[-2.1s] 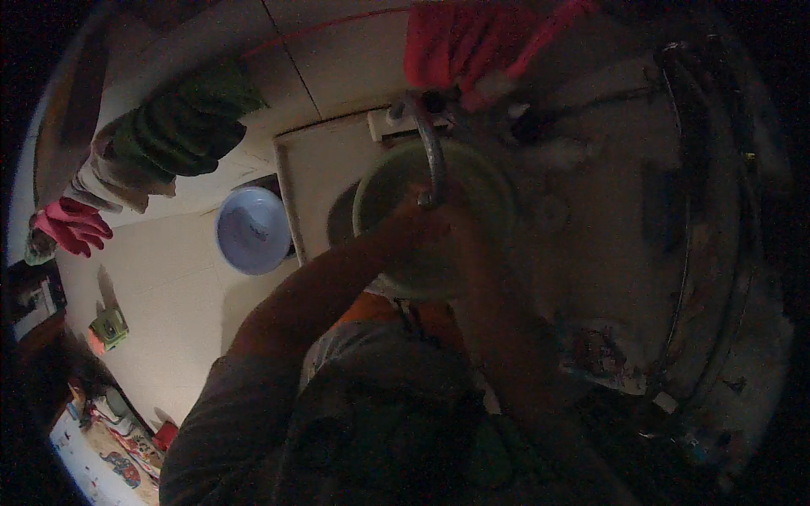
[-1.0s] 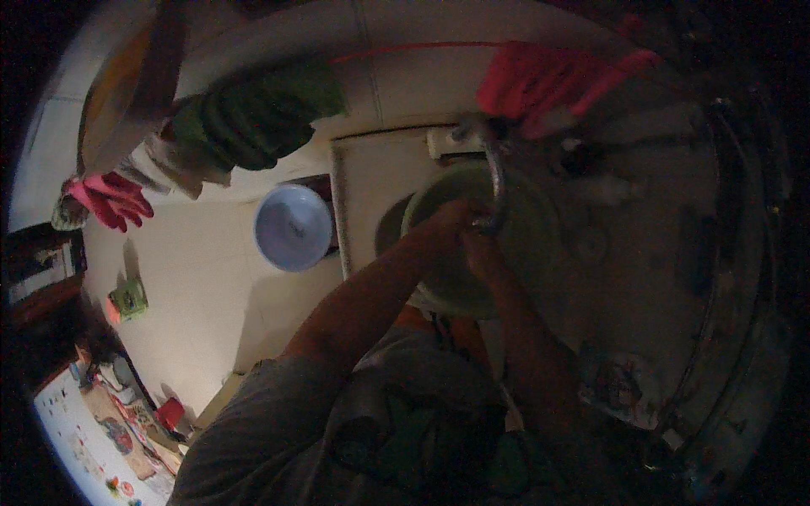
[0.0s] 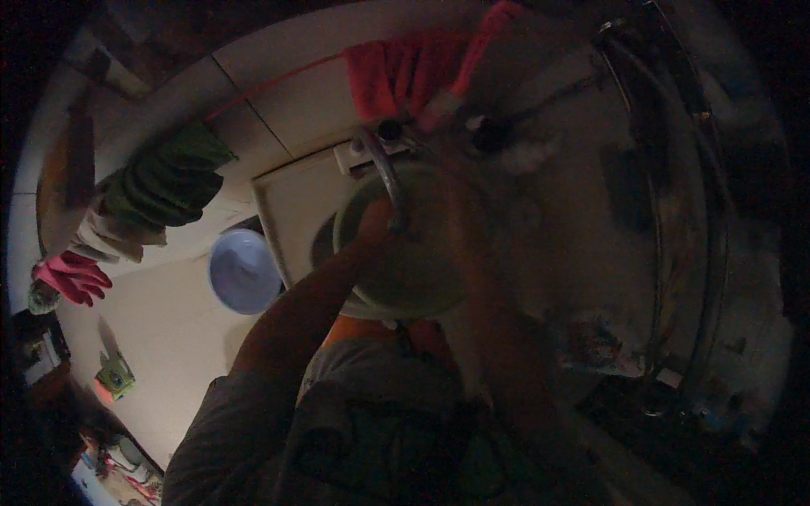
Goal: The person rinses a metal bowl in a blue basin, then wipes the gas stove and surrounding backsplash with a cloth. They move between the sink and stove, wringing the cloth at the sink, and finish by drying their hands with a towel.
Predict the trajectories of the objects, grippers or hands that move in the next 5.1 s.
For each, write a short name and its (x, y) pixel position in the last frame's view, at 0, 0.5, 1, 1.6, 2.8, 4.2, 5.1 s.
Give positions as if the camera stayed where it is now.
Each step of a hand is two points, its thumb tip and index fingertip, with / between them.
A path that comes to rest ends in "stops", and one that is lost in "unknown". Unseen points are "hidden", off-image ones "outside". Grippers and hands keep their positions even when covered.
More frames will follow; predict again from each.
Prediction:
green and white striped towel: (43, 296) (43, 296) (43, 296) (43, 296) (88, 357) (60, 386) (70, 405)
left hand: (411, 217)/(411, 205) (409, 203)/(413, 205) (422, 248)/(427, 236) (434, 258)/(422, 214) (108, 372)/(102, 360) unknown
right hand: (432, 192)/(435, 171) (417, 213)/(412, 202) (422, 253)/(399, 239) (483, 240)/(461, 223) (104, 358)/(105, 352) (51, 330)/(46, 340) unknown

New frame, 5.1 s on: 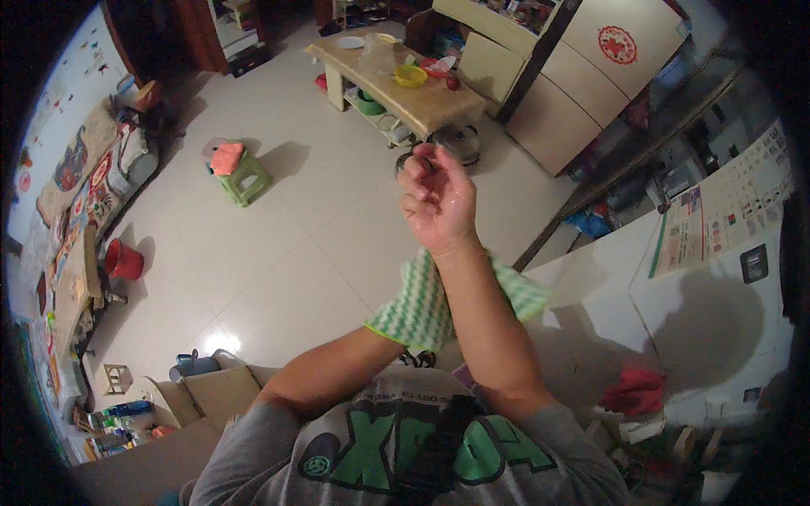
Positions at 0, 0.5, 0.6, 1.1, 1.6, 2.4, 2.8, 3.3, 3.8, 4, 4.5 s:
green and white striped towel: (430, 301) (443, 236) (447, 243) (399, 247) (385, 241) (501, 258) (506, 276) (556, 271) (643, 364) (664, 331) (640, 334)
left hand: (430, 243)/(465, 240) (441, 234)/(423, 178) (459, 239)/(449, 184) (477, 169)/(520, 184) (422, 206)/(439, 194) (457, 209)/(452, 190) (462, 220)/(467, 225) (463, 215)/(462, 222) (586, 327)/(607, 322) (612, 327)/(623, 314) (604, 331)/(621, 322)
right hand: (432, 154)/(407, 158) (423, 177)/(412, 173) (437, 179)/(417, 171) (432, 219)/(391, 207) (376, 262)/(381, 214) (505, 235)/(487, 221) (545, 270)/(523, 261) (588, 296)/(585, 289) (650, 370)/(653, 354) (636, 350)/(650, 346) (628, 343)/(633, 342)

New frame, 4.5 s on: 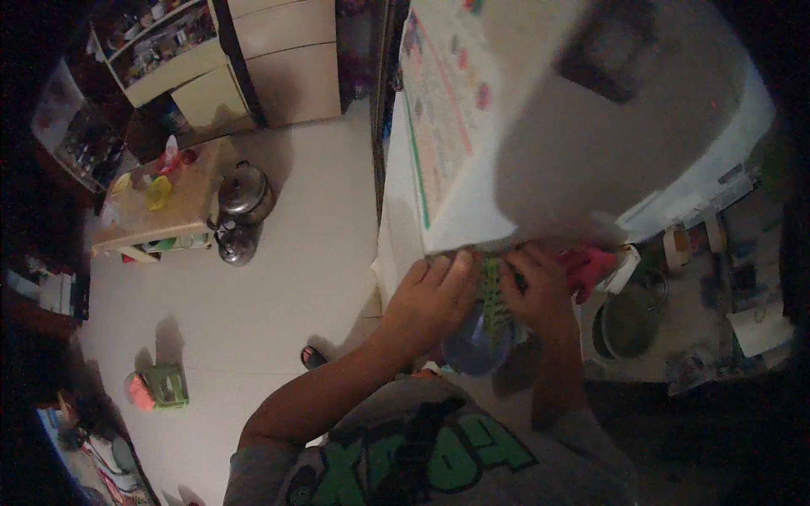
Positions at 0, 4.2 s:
left hand: (458, 296)/(469, 267) (560, 41)/(562, 43)

